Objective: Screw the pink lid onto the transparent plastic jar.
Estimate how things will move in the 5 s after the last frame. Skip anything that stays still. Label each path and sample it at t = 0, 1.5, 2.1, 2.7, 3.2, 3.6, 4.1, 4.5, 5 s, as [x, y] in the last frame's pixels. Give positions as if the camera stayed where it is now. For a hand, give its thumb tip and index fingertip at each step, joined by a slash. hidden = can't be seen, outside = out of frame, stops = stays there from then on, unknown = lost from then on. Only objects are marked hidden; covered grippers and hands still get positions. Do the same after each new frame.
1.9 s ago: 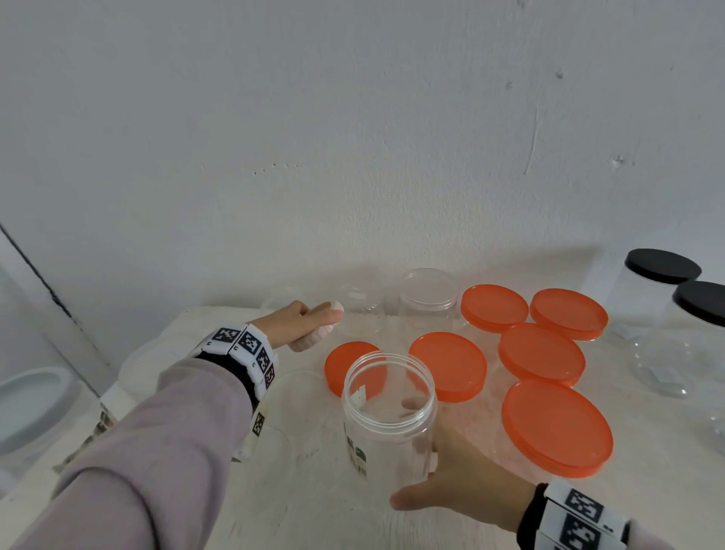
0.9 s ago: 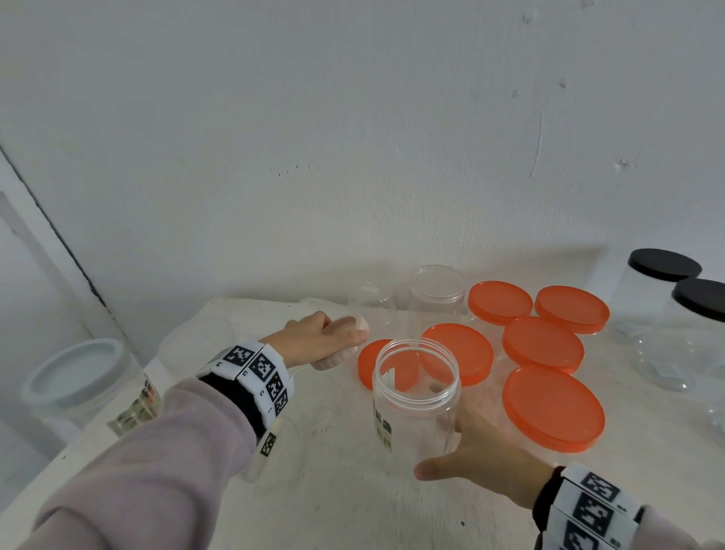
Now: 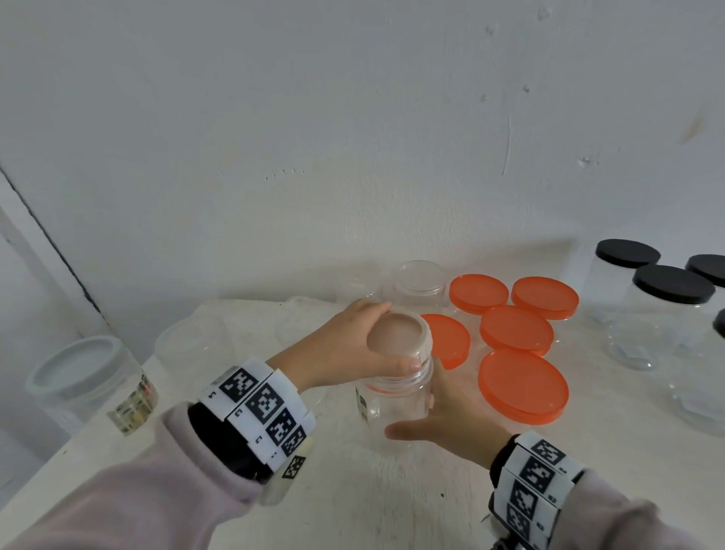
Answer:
pink lid: [399, 339] [384, 359] [384, 364] [383, 365] [365, 376] [340, 377] [254, 375] [184, 351] [233, 303]
tall clear jar with label: [394, 403] [390, 408] [390, 413] [389, 414] [377, 417] [361, 422] [296, 424] [243, 402] [265, 358]
small clear plastic jar: [304, 321] [304, 321] [304, 321] [304, 321] [304, 321] [304, 321] [304, 321] [312, 310] [323, 296]
left hand: [418, 361]/[392, 298] [406, 407]/[379, 336] [403, 412]/[381, 335] [403, 413]/[380, 338] [391, 422]/[365, 350] [374, 430]/[348, 358] [291, 434]/[272, 369] [225, 417]/[207, 351] [275, 341]/[235, 308]
right hand: [383, 430]/[404, 344] [399, 386]/[346, 338] [389, 400]/[350, 342] [382, 399]/[353, 334] [367, 412]/[339, 334] [336, 412]/[325, 337] [290, 327]/[299, 311] [301, 347]/[323, 298] [317, 326]/[347, 282]

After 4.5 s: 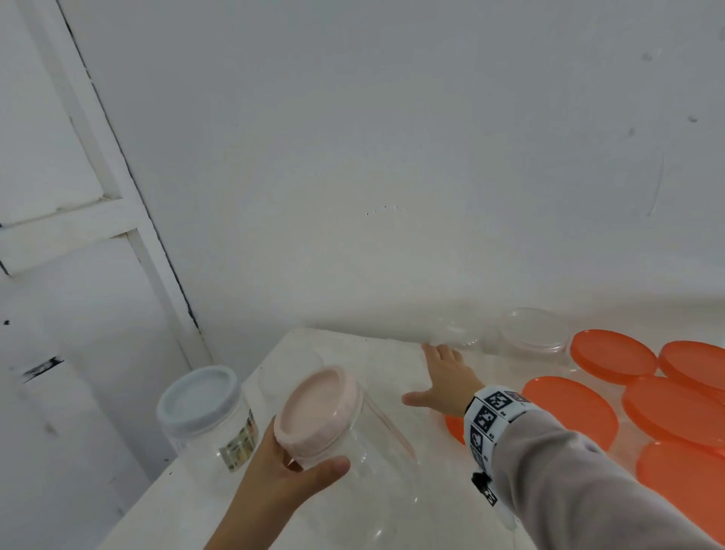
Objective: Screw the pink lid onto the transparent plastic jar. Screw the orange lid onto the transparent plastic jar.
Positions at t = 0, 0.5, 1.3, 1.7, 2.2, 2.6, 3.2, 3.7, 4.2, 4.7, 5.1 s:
pink lid: [317, 409] [355, 354] [381, 308] stops
tall clear jar with label: [360, 467] [376, 412] [383, 344] stops
small clear plastic jar: [415, 361] [430, 344] [523, 444] [536, 505] [555, 529] [544, 513] [540, 527] [559, 539] [562, 544] [539, 548] outside
small clear lid: hidden hidden [402, 437] [402, 437] [409, 443] [418, 421] [559, 473] [587, 520] [587, 521] [582, 537] [554, 533]
left hand: [349, 489]/[319, 398] [389, 396]/[343, 351] [404, 335]/[356, 319] [437, 432]/[382, 392] [428, 454]/[385, 401] [447, 425]/[389, 384] [578, 505]/[512, 424] outside/[526, 424] outside/[520, 423] outside/[485, 440] outside/[515, 469]
right hand: [401, 397]/[423, 343] [424, 379]/[455, 330] [553, 456]/[534, 453] [582, 530]/[547, 510] outside/[563, 517] outside/[546, 476] outside/[543, 469] outside/[541, 451] outside/[547, 459] outside/[517, 427] outside/[480, 457]

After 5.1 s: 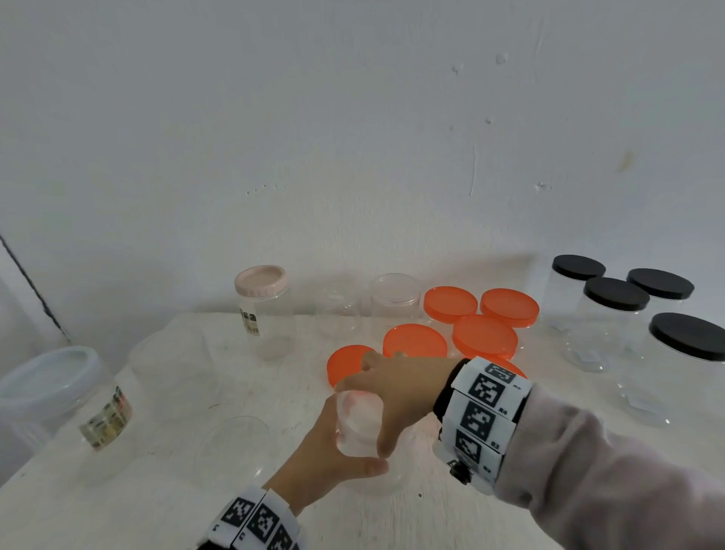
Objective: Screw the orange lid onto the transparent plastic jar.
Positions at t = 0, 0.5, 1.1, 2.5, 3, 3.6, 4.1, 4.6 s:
small clear plastic jar: [372, 449] [374, 449] [376, 452] [384, 449] [389, 436] [350, 410] [315, 364] [315, 364]
small clear lid: [369, 417] [368, 412] [368, 414] [383, 410] [385, 405] [350, 376] [314, 337] [314, 337]
orange lid: [351, 365] [351, 365] [351, 365] [358, 366] [352, 368] [289, 349] [254, 352] [251, 350]
left hand: [391, 466]/[364, 391] [392, 466]/[362, 385] [390, 463]/[364, 394] [358, 375]/[344, 339] [359, 387]/[343, 349] [306, 372]/[269, 332] [277, 366]/[234, 335] [267, 366]/[236, 335]
right hand: [380, 455]/[336, 387] [362, 456]/[338, 383] [363, 455]/[335, 386] [357, 442]/[359, 369] [356, 443]/[360, 366] [322, 412]/[332, 344] [303, 327]/[320, 302] [320, 298]/[336, 280]

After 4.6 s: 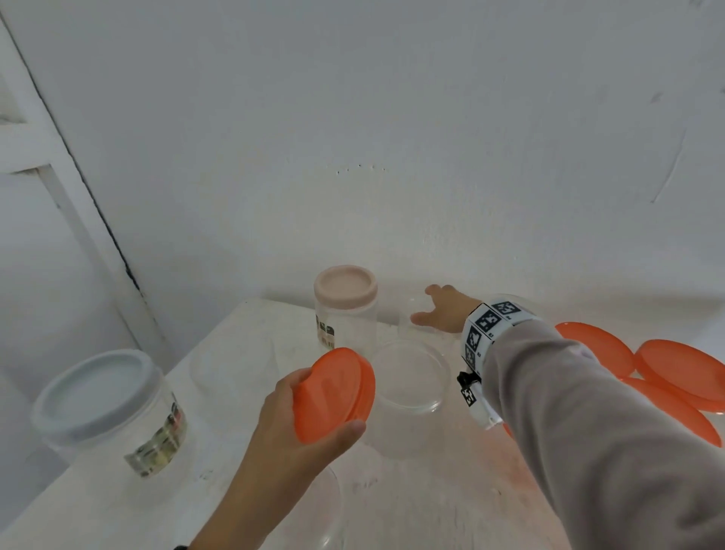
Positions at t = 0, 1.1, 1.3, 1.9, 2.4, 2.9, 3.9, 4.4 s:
orange lid: [334, 396] [356, 404] [350, 397] [422, 446] [460, 476] [503, 505] outside outside
wide clear plastic jar: [424, 316] [439, 273] [461, 297] [516, 536] [480, 509] [497, 546] outside outside
left hand: [360, 437]/[314, 362] [394, 435]/[331, 365] [383, 409]/[318, 354] [468, 473]/[387, 383] [517, 523]/[418, 404] outside/[459, 437] outside/[450, 450] outside/[475, 485]
right hand: [412, 316]/[430, 292] [417, 299]/[470, 229] [446, 337]/[494, 241] outside/[544, 519] outside/[514, 490] outside/[518, 480] outside/[543, 458] outside/[465, 468]

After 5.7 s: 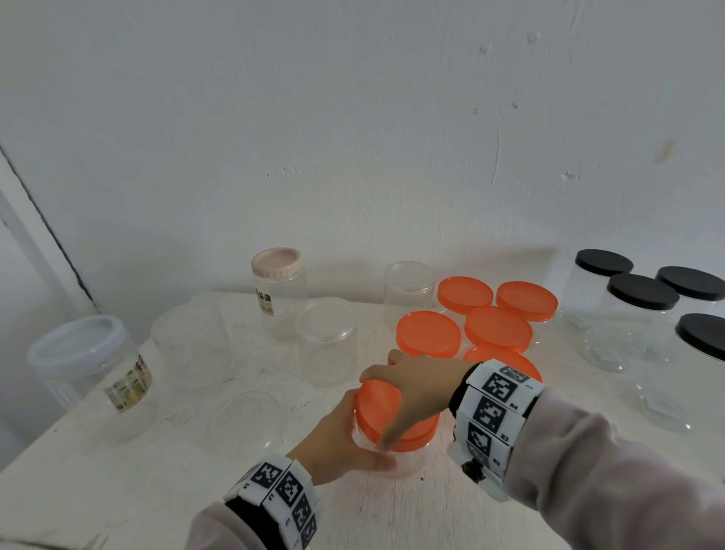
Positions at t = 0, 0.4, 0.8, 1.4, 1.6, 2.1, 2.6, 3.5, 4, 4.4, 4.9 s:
orange lid: [397, 414] [396, 415] [396, 417] [396, 416] [397, 415] [397, 417] [398, 418] [397, 419] [396, 416] [396, 414] [385, 400]
left hand: [398, 461]/[373, 385] [398, 462]/[373, 385] [398, 469]/[376, 387] [400, 469]/[375, 384] [398, 469]/[377, 389] [398, 469]/[376, 387] [400, 473]/[376, 384] [400, 471]/[377, 384] [399, 468]/[374, 387] [399, 469]/[375, 389] [329, 437]/[317, 382]
right hand: [375, 450]/[357, 377] [377, 451]/[357, 379] [413, 455]/[346, 402] [392, 461]/[356, 381] [369, 441]/[377, 379] [378, 451]/[360, 382] [379, 448]/[354, 387] [401, 459]/[350, 388] [372, 446]/[359, 379] [363, 437]/[369, 370] [357, 428]/[359, 366]

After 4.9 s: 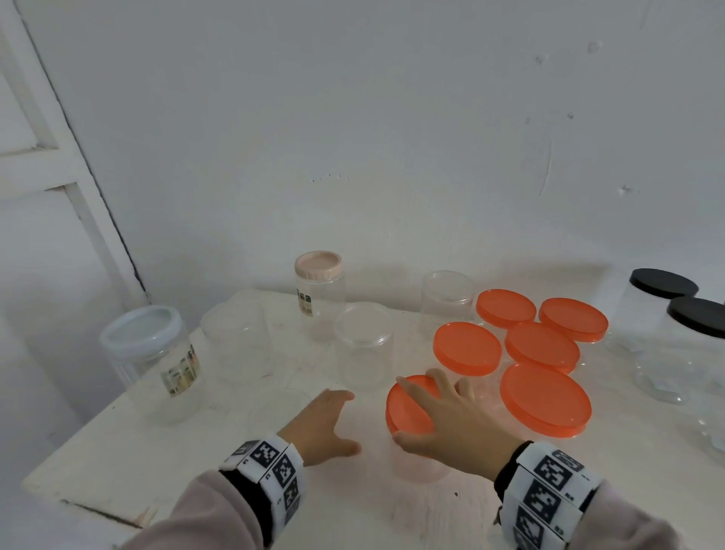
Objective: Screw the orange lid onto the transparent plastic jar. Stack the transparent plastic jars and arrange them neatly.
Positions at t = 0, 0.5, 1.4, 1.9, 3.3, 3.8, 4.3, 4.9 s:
orange lid: [421, 409] [404, 383] [410, 374] stops
wide clear plastic jar: [421, 454] [403, 423] hidden hidden [406, 414] stops
large clear lid: [283, 425] [280, 419] [195, 402] [127, 402] [200, 367] [238, 359] [263, 362] [306, 381]
large clear plastic jar: [238, 341] [238, 341] [238, 341] [236, 340] [300, 427] [311, 402] [319, 401] [329, 411]
left hand: [363, 440]/[352, 385] [304, 445]/[292, 389] [240, 427]/[218, 374] [173, 438]/[168, 390] [231, 377]/[214, 339] [257, 361]/[239, 331] [290, 376]/[261, 332] [334, 410]/[300, 342]
right hand: [393, 435]/[396, 373] [378, 396]/[389, 353] [258, 341]/[269, 313] [208, 340]/[245, 292] [333, 421]/[342, 428] [314, 434]/[338, 397] [320, 455]/[348, 382] [313, 446]/[336, 364]

